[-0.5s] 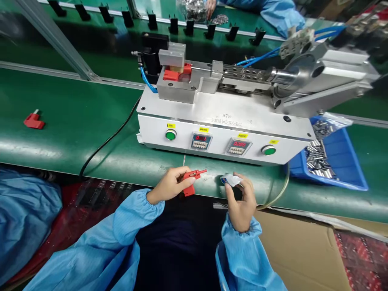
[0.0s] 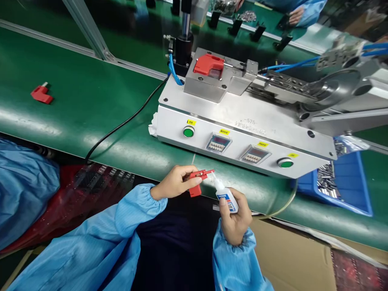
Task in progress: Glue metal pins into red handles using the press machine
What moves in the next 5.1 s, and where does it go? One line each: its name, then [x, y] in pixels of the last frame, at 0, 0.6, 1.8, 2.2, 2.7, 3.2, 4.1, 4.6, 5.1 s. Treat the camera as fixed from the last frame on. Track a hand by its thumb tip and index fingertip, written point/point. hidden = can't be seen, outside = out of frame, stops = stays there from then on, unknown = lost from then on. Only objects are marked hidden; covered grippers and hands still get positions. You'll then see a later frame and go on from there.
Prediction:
small white glue bottle: [226, 197] [226, 197] [227, 195] [235, 190] [240, 194] stops
small metal pin: hidden hidden hidden hidden hidden hidden hidden outside [287, 103]
right hand: [221, 195]/[221, 189] [222, 194]/[221, 191] [226, 193]/[225, 191] [226, 191]/[231, 185] [332, 186]/[324, 182] unknown

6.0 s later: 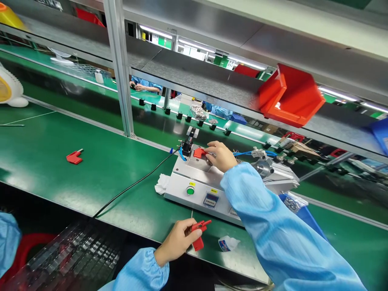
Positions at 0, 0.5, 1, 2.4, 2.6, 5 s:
red plastic handle: [199, 153] [212, 138] [230, 183] [224, 183] [224, 183] hidden
red plastic handle: [198, 233] [198, 231] [203, 149] [197, 154] stops
left hand: [202, 228]/[194, 237] [201, 229]/[199, 231] [202, 146]/[206, 148] [184, 191]/[183, 189] [190, 192]/[188, 191] unknown
right hand: [207, 153]/[202, 151] [215, 144]/[211, 143] [239, 187]/[236, 183] [256, 215]/[257, 217] [251, 224]/[254, 222] unknown

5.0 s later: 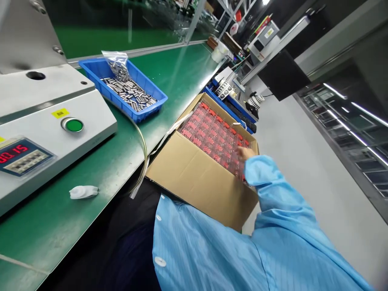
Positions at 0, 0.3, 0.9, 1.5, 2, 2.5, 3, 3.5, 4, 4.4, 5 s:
red plastic handle: hidden hidden hidden [81, 227] [20, 237] [12, 245] [12, 247] [13, 247] [13, 246] [15, 246] [11, 248]
small white glue bottle: [83, 192] [83, 192] [83, 192] [83, 192] [83, 192] [72, 193] [73, 191] [60, 199] [57, 201] [56, 202] [54, 205]

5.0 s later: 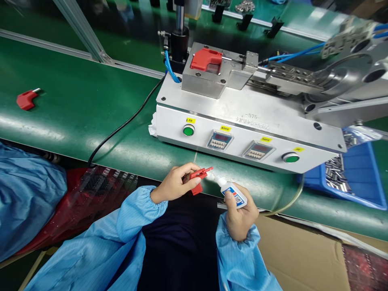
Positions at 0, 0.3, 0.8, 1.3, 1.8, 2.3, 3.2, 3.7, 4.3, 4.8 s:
red plastic handle: [206, 58] [206, 58] [206, 58] [206, 58] [206, 58] [206, 58] [206, 58] [211, 55] [259, 85] [263, 109]
red plastic handle: [197, 179] [197, 179] [198, 179] [195, 184] [195, 187] [198, 186] [203, 181] [204, 181] [207, 180] [221, 38]
small white glue bottle: [233, 194] [234, 193] [232, 194] [237, 187] [244, 189] stops
small metal pin: hidden hidden hidden hidden hidden [376, 176] [244, 46] hidden hidden hidden
left hand: [200, 178]/[201, 175] [200, 178]/[201, 175] [200, 178]/[201, 175] [197, 181]/[197, 178] [198, 183]/[196, 177] [200, 182]/[200, 179] [205, 178]/[207, 177] [206, 179]/[208, 178] [209, 178]/[212, 174] [221, 24]/[232, 31]
right hand: [226, 188]/[224, 185] [227, 187]/[224, 185] [225, 188]/[223, 185] [229, 188]/[231, 180] [334, 185]/[322, 179] [374, 155]/[378, 170] [252, 48]/[244, 50] [227, 60]/[216, 60] [269, 80]/[260, 86] [319, 162]/[307, 148]

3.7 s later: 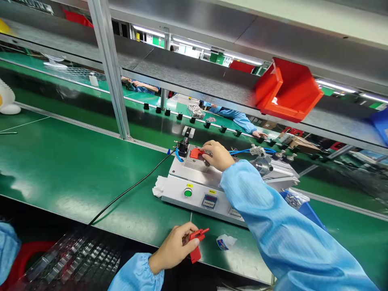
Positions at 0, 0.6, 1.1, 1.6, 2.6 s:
red plastic handle: [196, 153] [221, 171] [226, 183] stops
red plastic handle: [195, 242] [198, 241] [202, 151] [201, 152] [196, 157]
left hand: [197, 240]/[198, 239] [199, 238]/[201, 235] [202, 148]/[206, 149] [197, 151]/[195, 155] [187, 199]/[179, 206]
right hand: [204, 153]/[198, 152] [225, 168]/[222, 170] [257, 216]/[250, 207] [275, 239]/[267, 229] [249, 231]/[248, 237]

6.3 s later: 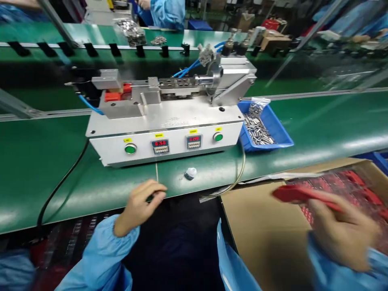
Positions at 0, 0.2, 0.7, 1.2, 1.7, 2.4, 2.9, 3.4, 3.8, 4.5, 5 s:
red plastic handle: [303, 196] [195, 198] [161, 186] [157, 183] stops
small white glue bottle: [190, 173] [190, 173] [190, 173] [200, 173] [192, 183] [191, 185] [197, 183] [191, 178] [189, 178] [193, 177] [202, 168]
left hand: [153, 190]/[156, 192] [181, 206]/[183, 193] [161, 188]/[164, 182] [159, 182]/[157, 177] stops
right hand: [298, 188]/[287, 184] [203, 197]/[197, 194] [198, 175]/[204, 170] [194, 173]/[195, 169] [183, 181]/[184, 177] [180, 183]/[182, 177] [184, 182]/[187, 176] [183, 175]/[185, 178] [185, 171]/[188, 182] [189, 170]/[192, 184] [193, 170]/[196, 170]

